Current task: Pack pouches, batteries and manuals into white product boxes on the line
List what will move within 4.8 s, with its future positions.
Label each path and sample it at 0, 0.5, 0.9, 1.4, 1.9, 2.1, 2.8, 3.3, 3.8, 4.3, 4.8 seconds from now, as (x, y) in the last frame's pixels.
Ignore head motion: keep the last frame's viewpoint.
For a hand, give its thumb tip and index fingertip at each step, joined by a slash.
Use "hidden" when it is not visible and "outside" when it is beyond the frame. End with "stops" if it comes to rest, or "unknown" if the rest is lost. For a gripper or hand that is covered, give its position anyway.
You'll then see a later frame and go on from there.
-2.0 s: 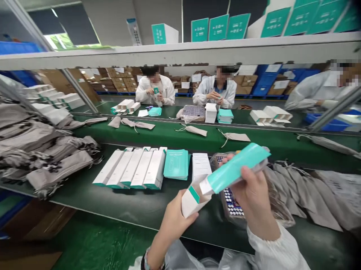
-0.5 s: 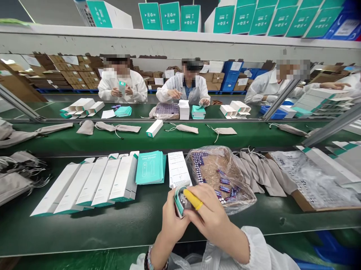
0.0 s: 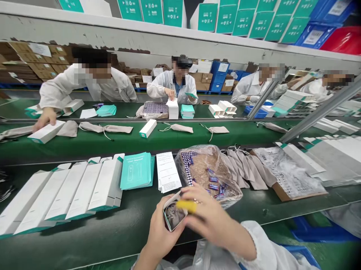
white product box with teal ends: (175, 213) (168, 217) (164, 220) (164, 221) (163, 224) (159, 227) (159, 229) (160, 226) (163, 206) (177, 129) (209, 129)
purple batteries: hidden hidden hidden (198, 210) (174, 219) (170, 222) hidden hidden hidden hidden hidden
teal user manual: hidden hidden hidden hidden hidden hidden hidden hidden (134, 171) (136, 170) (127, 175)
left hand: (182, 217)/(171, 197) (179, 216)/(167, 200) (180, 217)/(169, 198) (182, 218)/(170, 198) (181, 218)/(171, 199) (172, 236)/(168, 199) (171, 238)/(167, 227) (162, 233)/(168, 231) (135, 187)/(135, 173) (131, 173)/(127, 163) (126, 182)/(125, 172)
right hand: (186, 205)/(182, 197) (207, 171)/(208, 167) (206, 172)/(207, 168) (194, 199)/(188, 196) (170, 221)/(171, 193) (170, 217)/(168, 195) (177, 225)/(168, 213) (179, 226)/(165, 223) (183, 172)/(179, 161) (180, 130)/(182, 130) (176, 189)/(171, 188)

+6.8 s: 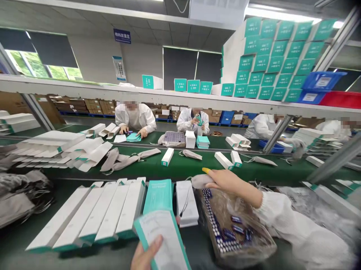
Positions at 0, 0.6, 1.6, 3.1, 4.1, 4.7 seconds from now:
white product box with teal ends: (58, 218) (58, 218) (58, 218) (168, 225) (188, 254) (189, 225)
teal user manual: hidden (186, 252) (199, 233) (211, 194) (202, 193) (195, 210)
white printed leaflet: hidden (201, 265) (191, 222) (192, 214) hidden hidden
grey drawstring pouch: (203, 181) outside (203, 219) (208, 196) (215, 193) (216, 198)
right hand: (206, 185)/(204, 173) (244, 233)/(230, 221) (197, 225)/(199, 201) (219, 185)/(212, 180) (204, 187)/(206, 178) (200, 217)/(204, 193)

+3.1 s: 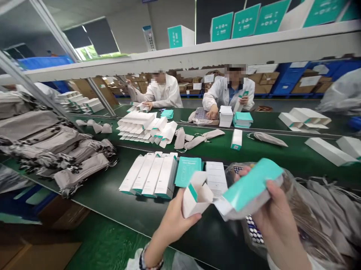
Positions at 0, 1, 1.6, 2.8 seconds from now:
white product box with teal ends: (196, 197) (213, 225) (215, 202) (216, 208)
teal user manual: (251, 186) (236, 182) (224, 197) (217, 206)
grey drawstring pouch: (257, 202) (246, 189) (236, 197) (225, 209)
left hand: (194, 214)/(189, 194) (228, 228)/(224, 205) (233, 211)/(224, 196) (238, 218)/(224, 197)
right hand: (266, 179)/(255, 169) (241, 176)/(244, 166) (231, 206)/(240, 181) (255, 180)/(251, 180)

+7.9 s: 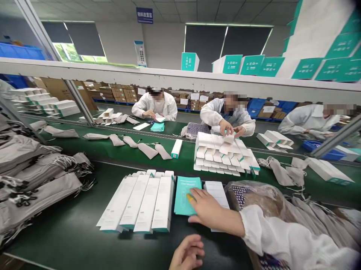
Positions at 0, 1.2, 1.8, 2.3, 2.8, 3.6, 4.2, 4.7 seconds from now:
teal user manual: (188, 195) (216, 265) (213, 242) (198, 236) (183, 230) outside (247, 239) (241, 242)
white printed leaflet: (217, 195) (228, 211) (216, 246) (200, 238) (185, 231) outside (236, 230) hidden
grey drawstring pouch: (163, 151) (163, 151) (163, 151) (186, 150) (211, 186) (296, 242) (262, 253) (256, 238)
left hand: (191, 242)/(198, 236) (215, 257)/(210, 245) (200, 228)/(214, 223) unknown
right hand: (187, 213)/(186, 195) (237, 226)/(239, 233) outside (184, 156)/(184, 152) (213, 190)/(206, 178) (283, 241)/(260, 226) (254, 238)/(251, 218) (241, 249)/(231, 219)

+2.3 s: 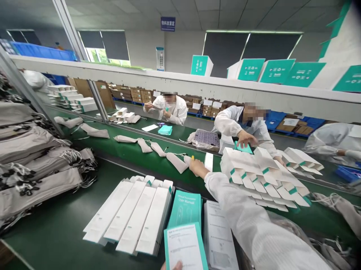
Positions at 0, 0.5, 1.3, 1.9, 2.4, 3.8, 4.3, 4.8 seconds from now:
white product box with teal ends: (108, 210) (108, 210) (108, 210) (108, 210) (108, 210) (108, 210) (120, 202) outside
teal user manual: outside (168, 267) outside outside outside hidden hidden outside
white printed leaflet: outside (169, 269) outside outside hidden hidden hidden outside
grey drawstring pouch: (189, 160) (211, 220) outside outside outside hidden hidden outside
right hand: (186, 167)/(187, 162) (212, 219)/(206, 200) outside outside outside/(232, 262) unknown

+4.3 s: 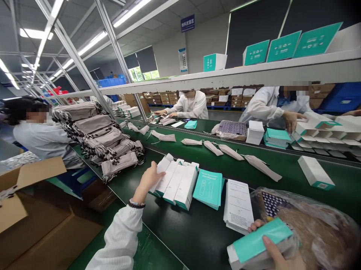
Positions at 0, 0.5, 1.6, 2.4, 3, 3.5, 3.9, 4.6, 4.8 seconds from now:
white product box with teal ends: (161, 171) (232, 235) (246, 243) (245, 245) (239, 250) (248, 247) (251, 245) (256, 242) (259, 244)
teal user manual: hidden (286, 212) (278, 223) (243, 249) (230, 245) (239, 243) hidden hidden hidden
grey drawstring pouch: hidden (288, 231) (304, 232) (250, 248) (240, 252) (249, 250) (251, 246) (258, 240) hidden
purple batteries: hidden hidden hidden hidden hidden (293, 209) (268, 255) (264, 254) (263, 256)
left hand: (163, 172)/(158, 167) (237, 257)/(229, 227) (258, 257)/(248, 225) (261, 263)/(250, 228) (253, 262)/(240, 231) (261, 261)/(247, 228) (265, 261)/(253, 230) (256, 247)/(252, 223) (251, 248)/(255, 233)

